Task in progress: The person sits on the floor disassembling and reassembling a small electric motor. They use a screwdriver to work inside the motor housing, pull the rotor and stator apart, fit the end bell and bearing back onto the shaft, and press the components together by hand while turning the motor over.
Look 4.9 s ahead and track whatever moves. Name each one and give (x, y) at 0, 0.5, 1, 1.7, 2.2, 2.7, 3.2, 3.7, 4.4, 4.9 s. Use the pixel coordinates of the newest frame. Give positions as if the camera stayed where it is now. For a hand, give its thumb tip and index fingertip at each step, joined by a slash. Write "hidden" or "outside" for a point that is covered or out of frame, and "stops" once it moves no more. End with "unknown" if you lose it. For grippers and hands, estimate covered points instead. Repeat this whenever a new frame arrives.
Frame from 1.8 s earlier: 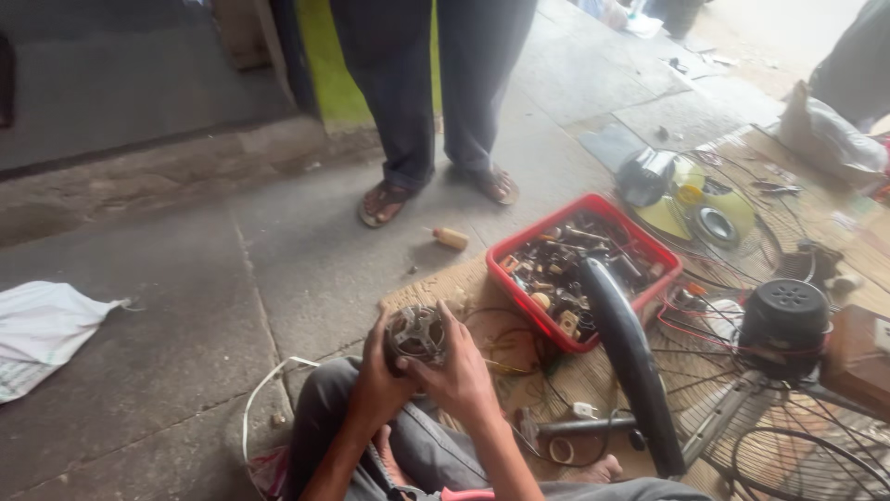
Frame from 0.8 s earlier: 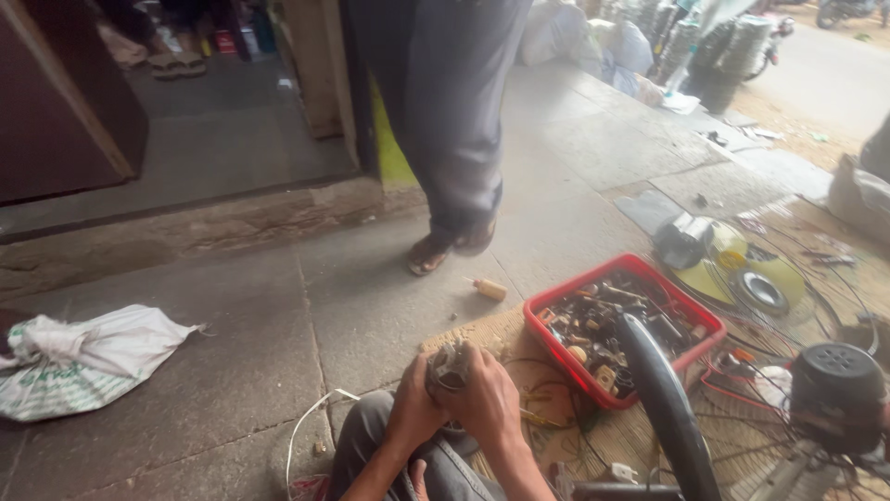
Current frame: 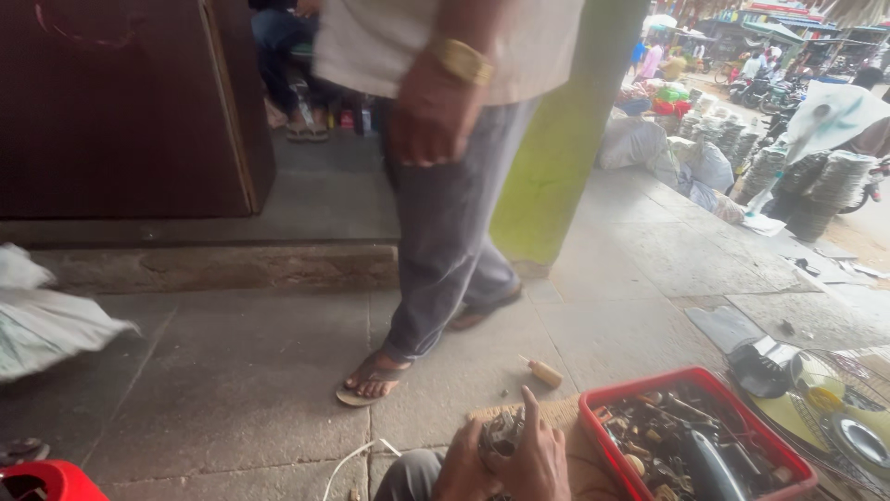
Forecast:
motor stator with copper windings: (501, 443) (502, 463) (500, 476) (506, 474) (501, 484) (500, 484) (498, 475) (499, 472) (507, 468) (493, 444)
metal front end cover: (505, 430) (504, 454) (510, 466) (510, 464) (507, 475) (508, 475) (505, 469) (509, 452) outside hidden
left hand: (509, 464)/(493, 421) (525, 486)/(500, 425) outside/(493, 445) outside/(496, 436) outside/(496, 444) outside/(494, 443) (513, 498)/(490, 442) outside/(491, 446) outside/(489, 446) (517, 485)/(479, 426)
right hand: (487, 452)/(529, 382) (491, 483)/(534, 402) (511, 471)/(531, 426) (494, 487)/(535, 418) (518, 450)/(515, 437) (515, 454)/(519, 438) (483, 497)/(530, 432) (489, 475)/(528, 421) outside (516, 448)/(512, 417)

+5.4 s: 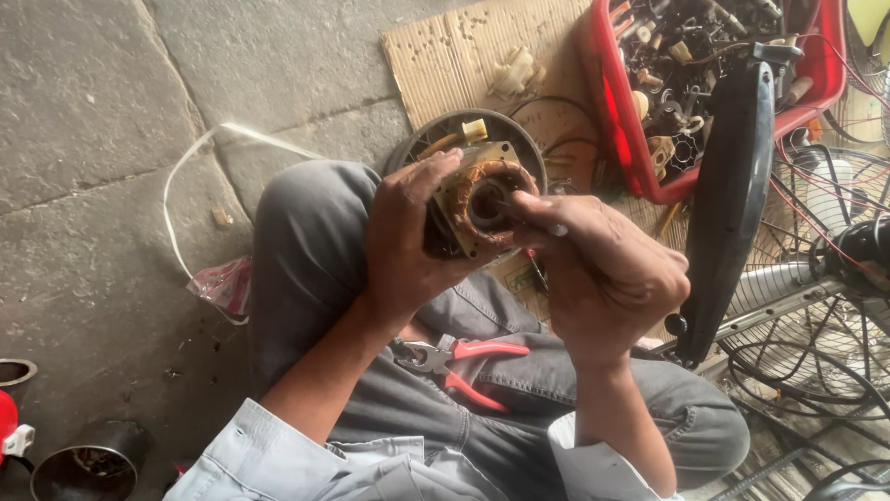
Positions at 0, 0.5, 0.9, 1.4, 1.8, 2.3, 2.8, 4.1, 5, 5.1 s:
motor stator with copper windings: (487, 200) (489, 196) (500, 195) (503, 193) (509, 189) (539, 205) (508, 216) (414, 205) (376, 217) (396, 225)
rear end bell with rotor and shaft: hidden hidden hidden hidden hidden hidden (556, 254) (458, 240) (446, 238) (456, 267)
left hand: (507, 241)/(450, 158) (519, 239)/(447, 140) (516, 241)/(461, 144) (484, 213)/(451, 134) (501, 214)/(451, 137) (520, 241)/(463, 158) (524, 319)/(475, 125) (357, 245)/(380, 136) (358, 276)/(345, 141) (386, 278)/(358, 136)
right hand: (542, 215)/(535, 199) (554, 215)/(549, 182) (570, 215)/(574, 191) (449, 235)/(590, 155) (462, 216)/(583, 166) (493, 232)/(641, 186) (564, 434)/(773, 376) (367, 298)/(507, 184) (348, 325)/(485, 204) (370, 326)/(474, 215)

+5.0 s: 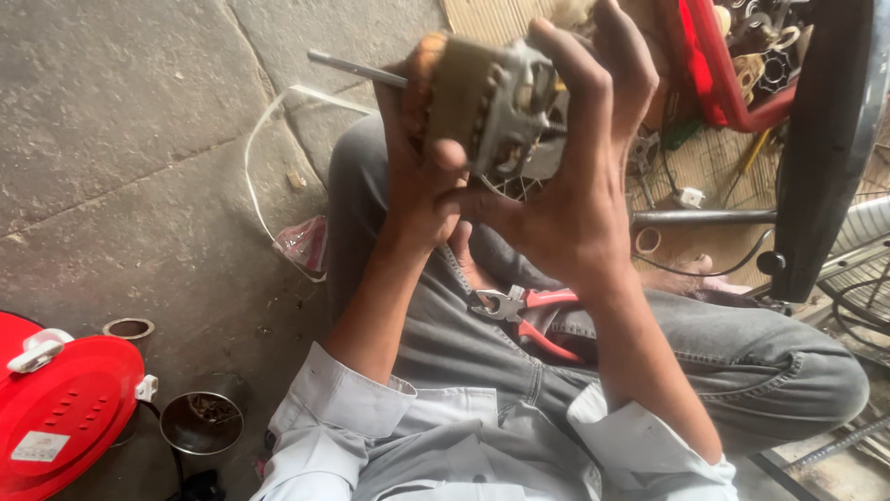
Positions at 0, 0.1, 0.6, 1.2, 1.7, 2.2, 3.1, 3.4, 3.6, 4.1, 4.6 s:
motor stator with copper windings: (459, 100) (476, 108) (497, 119) (502, 117) (495, 111) (504, 120) (493, 138) (500, 143) (504, 137) (517, 127) (516, 134)
rear end bell with rotor and shaft: (520, 114) (530, 142) (536, 158) (538, 163) (533, 163) (542, 173) (552, 184) (559, 192) (563, 183) (576, 161) (574, 173)
left hand: (446, 157)/(420, 56) (468, 159)/(431, 51) (489, 141)/(477, 73) (484, 134)/(480, 77) (479, 134)/(477, 83) (475, 134)/(472, 63) (453, 170)/(456, 74) (455, 177)/(463, 84) (465, 175)/(470, 76) (477, 158)/(476, 78) (477, 162)/(487, 77)
right hand: (439, 202)/(564, 36) (456, 205)/(555, 48) (488, 184)/(559, 78) (478, 187)/(565, 93) (476, 184)/(562, 86) (480, 191)/(571, 99) (509, 258)/(616, 134) (516, 259)/(607, 116) (527, 253)/(612, 113) (515, 228)/(600, 97) (494, 212)/(573, 106)

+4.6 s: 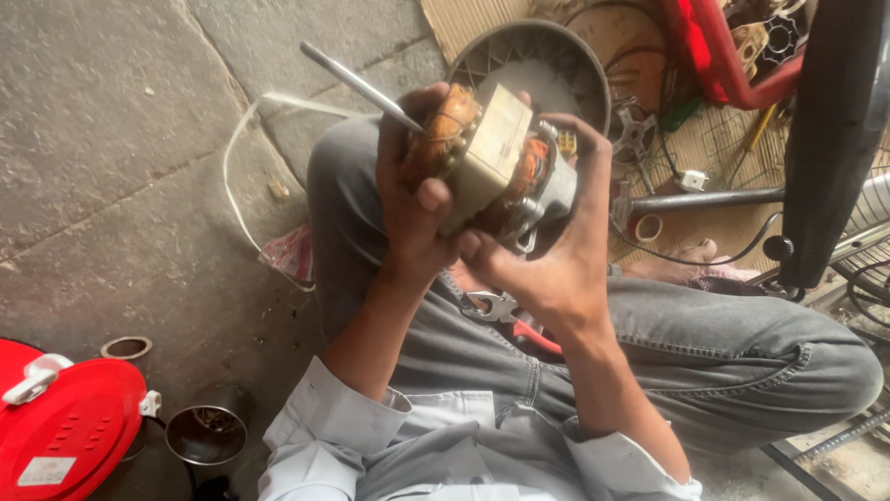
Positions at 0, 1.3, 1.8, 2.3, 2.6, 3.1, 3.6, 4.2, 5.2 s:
motor stator with copper windings: (481, 153) (410, 104) (636, 104) (649, 105) (642, 96) (661, 113) (658, 112) (661, 120) (663, 151)
rear end bell with rotor and shaft: (545, 192) (477, 120) (755, 99) (761, 131) (717, 153) (743, 189) (744, 185) (753, 167) (764, 151)
left hand: (440, 187)/(450, 90) (355, 143)/(445, 89) (604, 103)/(665, 41) (629, 111)/(629, 108) (617, 120)/(616, 69) (653, 128)/(641, 58) (654, 125)/(634, 68) (665, 118)/(653, 125) (649, 116)/(639, 177)
right hand: (461, 239)/(543, 117) (532, 211)/(593, 168) (665, 247)/outside (653, 235)/outside (605, 207)/(788, 38) (632, 235)/(806, 69) (623, 232)/(815, 72) (658, 228)/(787, 36) (718, 219)/(845, 90)

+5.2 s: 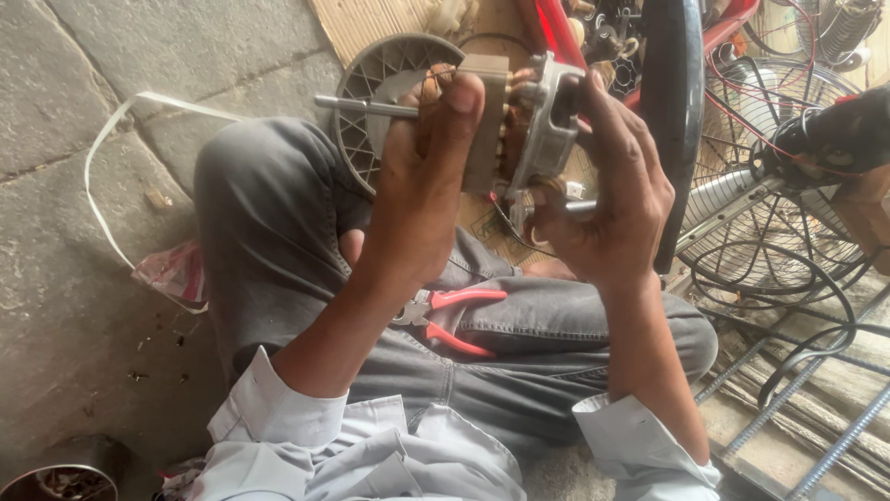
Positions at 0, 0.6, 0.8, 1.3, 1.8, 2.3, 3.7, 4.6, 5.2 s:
motor stator with copper windings: (481, 122) (488, 134) (496, 143) (488, 135) (488, 126) (483, 143) (415, 127) (431, 135) (410, 113)
rear end bell with rotor and shaft: (551, 122) (547, 141) (551, 155) (549, 157) (567, 188) (567, 203) (532, 157) (532, 161) (570, 181)
left hand: (460, 88)/(472, 149) (453, 90)/(490, 132) (460, 97)/(497, 141) (451, 80)/(499, 129) (410, 79)/(472, 46) (404, 112)/(403, 53) (324, 100)/(356, 71) (347, 89)/(405, 76) (324, 59)/(362, 39)
right hand: (528, 178)/(594, 77) (501, 216)/(581, 125) (490, 206)/(571, 120) (510, 204)/(567, 77) (506, 213)/(593, 115) (470, 263)/(579, 183) (501, 240)/(528, 229) (480, 263)/(579, 118) (501, 251)/(577, 107)

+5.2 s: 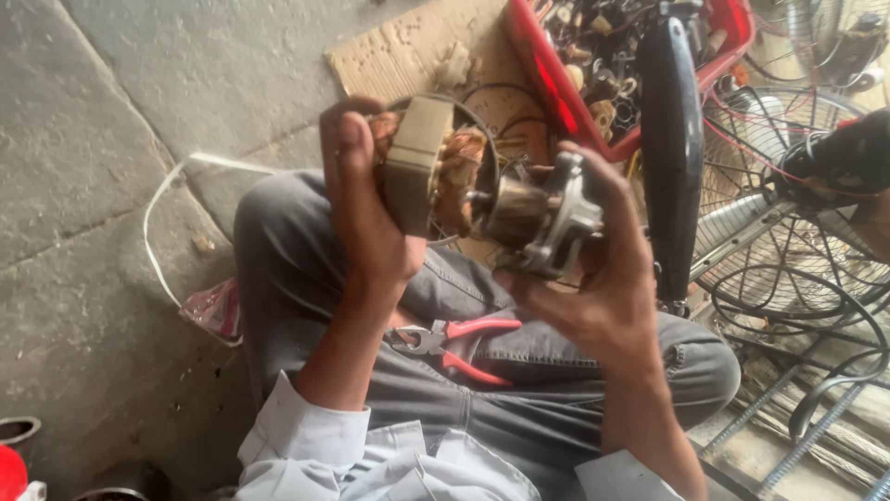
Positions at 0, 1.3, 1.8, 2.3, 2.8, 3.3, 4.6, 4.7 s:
motor stator with copper windings: (417, 164) (412, 164) (454, 164) (452, 161) (452, 159) (458, 168) stops
rear end bell with rotor and shaft: (559, 217) (548, 223) (529, 210) (521, 220) (507, 225) (545, 242) (542, 244) (552, 245)
left hand: (343, 126)/(375, 106) (337, 139)/(390, 122) (432, 122)/(432, 115) (482, 239)/(496, 198) (479, 220)/(482, 200) (488, 234)/(483, 215) (499, 258)/(484, 233) (499, 257)/(481, 229)
right hand: (500, 281)/(562, 152) (499, 272)/(581, 180) (500, 240)/(533, 184) (506, 268)/(528, 191) (501, 258)/(509, 213) (522, 254)/(541, 228) (544, 245)/(538, 234) (555, 246)/(553, 234)

